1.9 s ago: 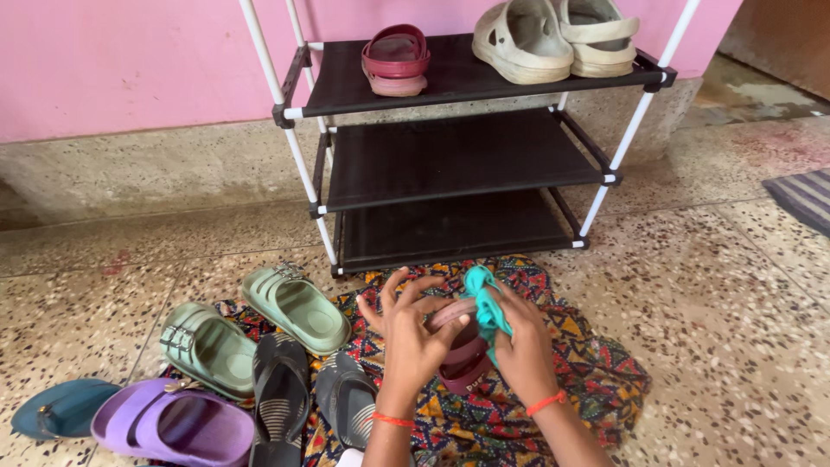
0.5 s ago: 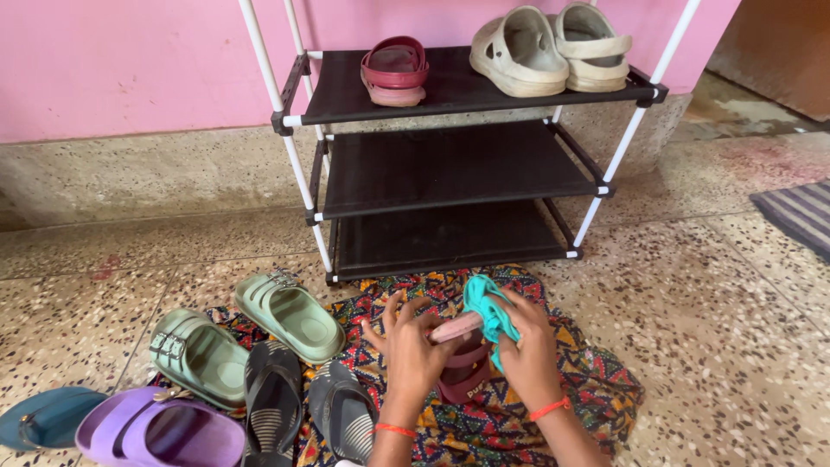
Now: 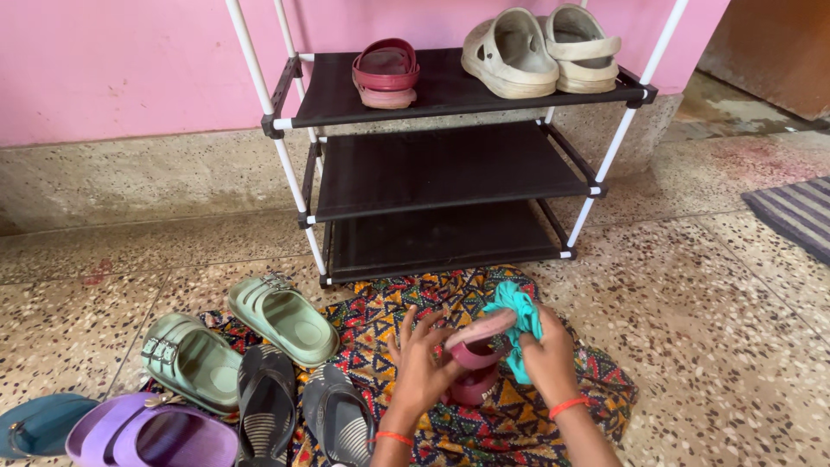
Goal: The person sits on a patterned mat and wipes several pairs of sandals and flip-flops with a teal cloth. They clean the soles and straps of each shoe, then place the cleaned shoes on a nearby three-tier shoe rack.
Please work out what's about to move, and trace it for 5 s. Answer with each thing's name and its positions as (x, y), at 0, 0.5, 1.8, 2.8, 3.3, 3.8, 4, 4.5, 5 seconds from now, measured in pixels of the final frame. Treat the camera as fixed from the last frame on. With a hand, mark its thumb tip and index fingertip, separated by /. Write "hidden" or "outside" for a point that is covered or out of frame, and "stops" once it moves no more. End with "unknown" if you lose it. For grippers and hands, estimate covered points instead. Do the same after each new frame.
maroon strapped sandal: (476, 353) (449, 385) (484, 346) (434, 341) (437, 313) (460, 360) (464, 365) stops
teal cloth: (517, 322) (463, 325) (535, 303) (467, 363) (442, 356) (487, 318) (481, 313) stops
left hand: (473, 364)/(460, 334) (435, 346)/(438, 339) (466, 336)/(465, 323) (421, 296)/(412, 295) (423, 305)/(414, 308) (453, 311)/(444, 314) (463, 313)/(453, 311) (469, 318)/(462, 315) (468, 321)/(463, 312)
right hand: (527, 334)/(520, 299) (474, 341)/(463, 325) (540, 324)/(537, 279) (489, 385)/(466, 358) (448, 386)/(436, 351) (494, 346)/(490, 306) (492, 343)/(480, 300) stops

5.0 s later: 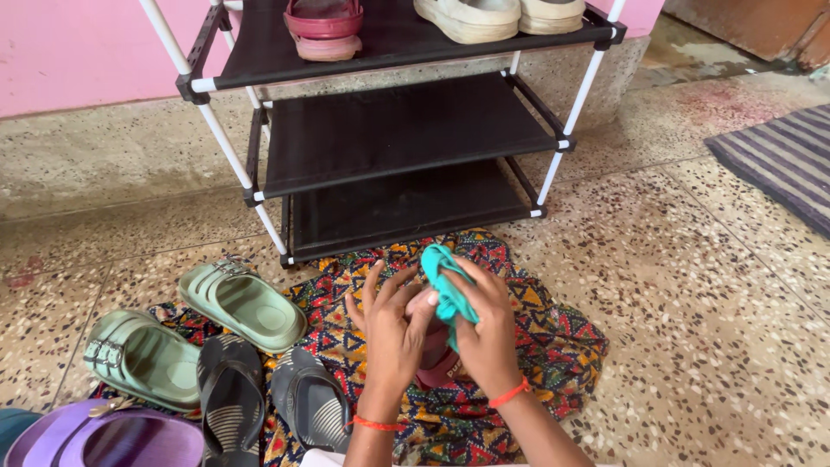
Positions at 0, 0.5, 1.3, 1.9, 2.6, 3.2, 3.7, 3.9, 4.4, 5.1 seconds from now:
maroon strapped sandal: (436, 348) (434, 333) (454, 273) (449, 232) (423, 213) (421, 241) (420, 237) (410, 243) (411, 239) (417, 242)
teal cloth: (447, 285) (454, 278) (499, 228) (462, 160) (454, 158) (441, 186) (442, 222) (427, 205) (431, 234) (443, 233)
left hand: (435, 295)/(430, 285) (444, 299)/(425, 280) (482, 228)/(465, 225) (434, 188)/(442, 179) (400, 179)/(386, 177) (405, 225)/(404, 218) (399, 232)/(388, 226) (390, 229)/(376, 218) (396, 227)/(380, 219) (396, 235)/(385, 222)
right hand: (465, 311)/(448, 272) (467, 297)/(454, 262) (503, 242)/(497, 206) (480, 171)/(459, 135) (467, 174)/(458, 137) (462, 207)/(441, 165) (460, 244)/(445, 204) (450, 229)/(434, 187) (448, 256)/(431, 217) (453, 240)/(435, 212)

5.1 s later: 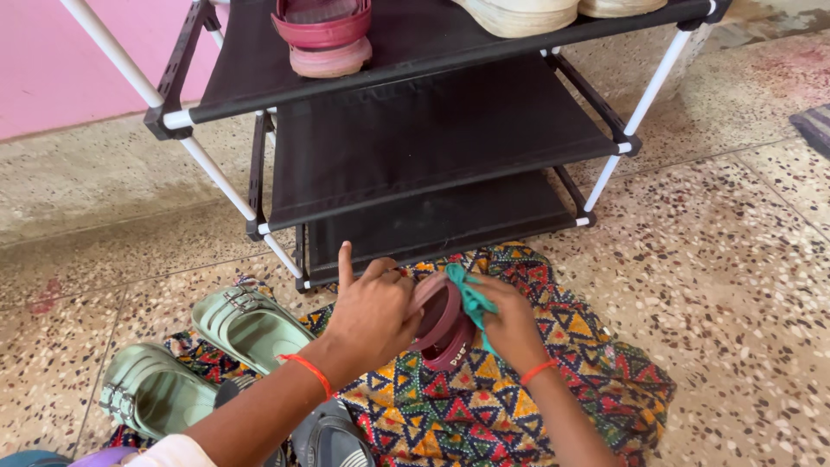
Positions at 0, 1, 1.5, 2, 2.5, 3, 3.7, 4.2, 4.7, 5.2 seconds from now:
maroon strapped sandal: (441, 320) (439, 333) (434, 339) (440, 334) (436, 343) (444, 345) (450, 345) (454, 344) (457, 347) (456, 328)
teal cloth: (472, 298) (449, 277) (444, 279) (462, 268) (457, 271) (478, 281) (479, 277) (480, 281) (477, 284) (499, 289)
left hand: (415, 315)/(401, 294) (433, 297)/(415, 286) (427, 300)/(416, 287) (432, 288)/(424, 277) (475, 290)/(435, 205) (489, 289)/(452, 209) (491, 287)/(457, 209) (496, 296)/(464, 215) (499, 289)/(464, 205) (494, 278)/(459, 198)
right hand: (484, 306)/(461, 272) (474, 306)/(450, 263) (474, 307)/(449, 267) (483, 295)/(468, 250) (471, 299)/(458, 254) (484, 298)/(477, 261) (486, 296)/(478, 257) (485, 294)/(477, 262) (484, 292)/(475, 262) (507, 303)/(495, 268)

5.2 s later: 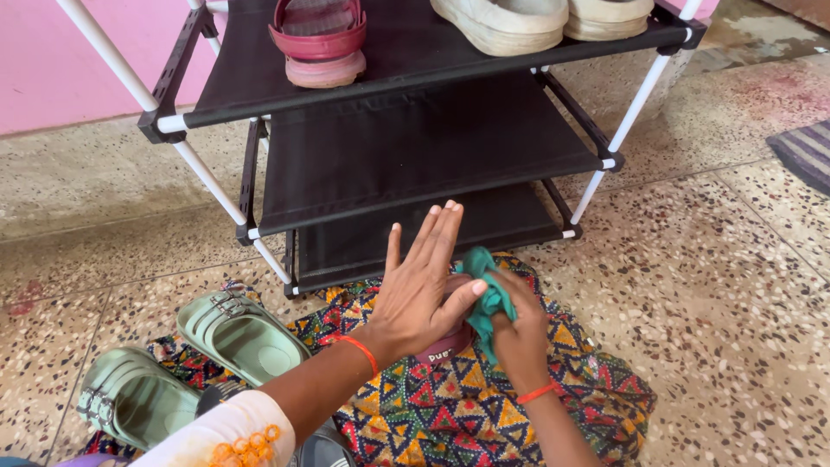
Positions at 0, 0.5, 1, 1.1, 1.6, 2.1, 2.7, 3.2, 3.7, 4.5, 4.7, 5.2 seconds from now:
maroon strapped sandal: (445, 333) (441, 336) (450, 326) (455, 324) (453, 306) (465, 281) (479, 261) (454, 278) (441, 272) (439, 270) (437, 267) (446, 232)
teal cloth: (488, 296) (454, 274) (489, 280) (490, 274) (487, 252) (520, 227) (559, 226) (516, 184) (544, 194) (483, 193) (478, 186) (518, 146)
left hand: (483, 285)/(452, 205) (464, 251)/(422, 192) (475, 228)/(443, 183) (481, 224)/(449, 183) (456, 214)/(438, 186) (454, 322)/(427, 262) (477, 257)/(455, 238) (461, 256)/(436, 260) (442, 253)/(418, 255) (445, 242)/(424, 243) (442, 234)/(424, 233) (438, 211)/(429, 214)
right hand: (495, 310)/(485, 275) (470, 304)/(450, 259) (489, 286)/(468, 245) (484, 282)/(467, 241) (485, 259)/(473, 229) (510, 228)/(513, 203) (547, 209)/(541, 186) (548, 210)/(515, 177) (581, 211)/(532, 186) (525, 208)/(484, 185) (515, 203)/(469, 190) (529, 171)/(530, 101)

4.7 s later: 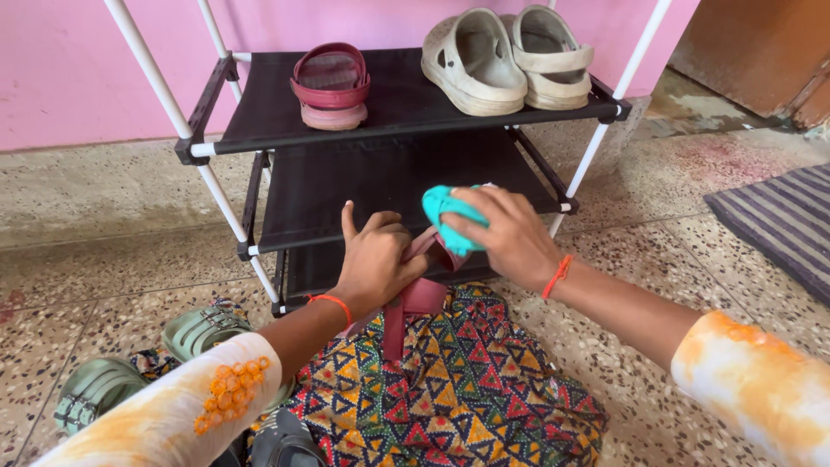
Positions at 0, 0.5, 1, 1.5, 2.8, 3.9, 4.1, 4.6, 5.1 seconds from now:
maroon strapped sandal: (415, 285) (424, 254) (431, 214) (423, 189) (424, 210) (416, 229) (405, 232) (440, 256) (446, 258)
teal cloth: (453, 217) (486, 187) (490, 193) (474, 261) (490, 186) (469, 163) (494, 158) (486, 178) (497, 182)
left hand: (421, 257)/(406, 255) (418, 236)/(411, 239) (409, 196)/(419, 214) (395, 171)/(405, 199) (409, 192)/(398, 201) (412, 200)/(403, 198) (411, 200)/(408, 199) (416, 214)/(430, 183) (454, 202)/(442, 199)
right hand: (483, 233)/(444, 219) (496, 207)/(496, 152) (490, 213)/(492, 160) (467, 256)/(454, 227) (505, 210)/(493, 182) (495, 186)/(479, 137) (494, 172)/(502, 111) (473, 192)/(476, 158) (484, 192)/(488, 155)

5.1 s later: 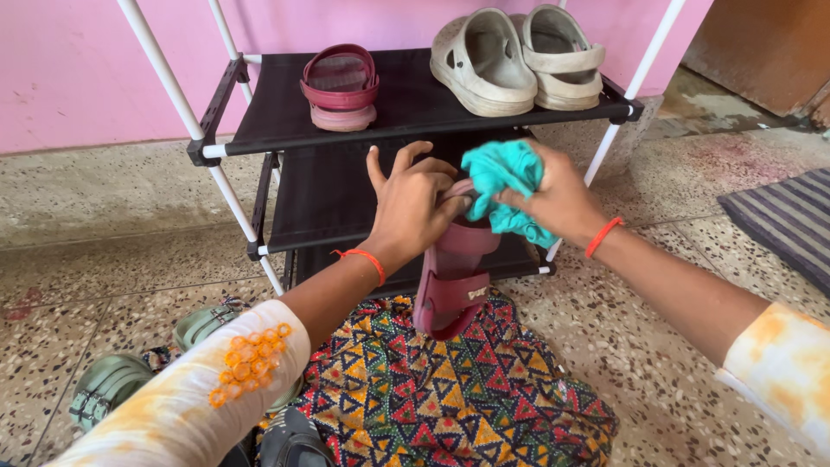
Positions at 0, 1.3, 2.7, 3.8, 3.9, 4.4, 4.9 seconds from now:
maroon strapped sandal: (454, 259) (440, 262) (438, 256) (452, 352) (456, 325) (442, 314) (403, 303)
teal cloth: (506, 184) (445, 176) (497, 203) (503, 317) (511, 295) (498, 266) (472, 275)
left hand: (462, 204)/(451, 201) (437, 197)/(439, 164) (438, 171)/(424, 177) (420, 268)/(427, 281) (421, 282)/(421, 295) (416, 286)/(410, 281) (372, 279)/(369, 282)
right hand: (492, 195)/(497, 158) (468, 210)/(445, 175) (499, 215)/(491, 179) (478, 327)/(477, 314) (484, 308)/(484, 299) (480, 283)/(489, 246) (501, 298)/(485, 261)

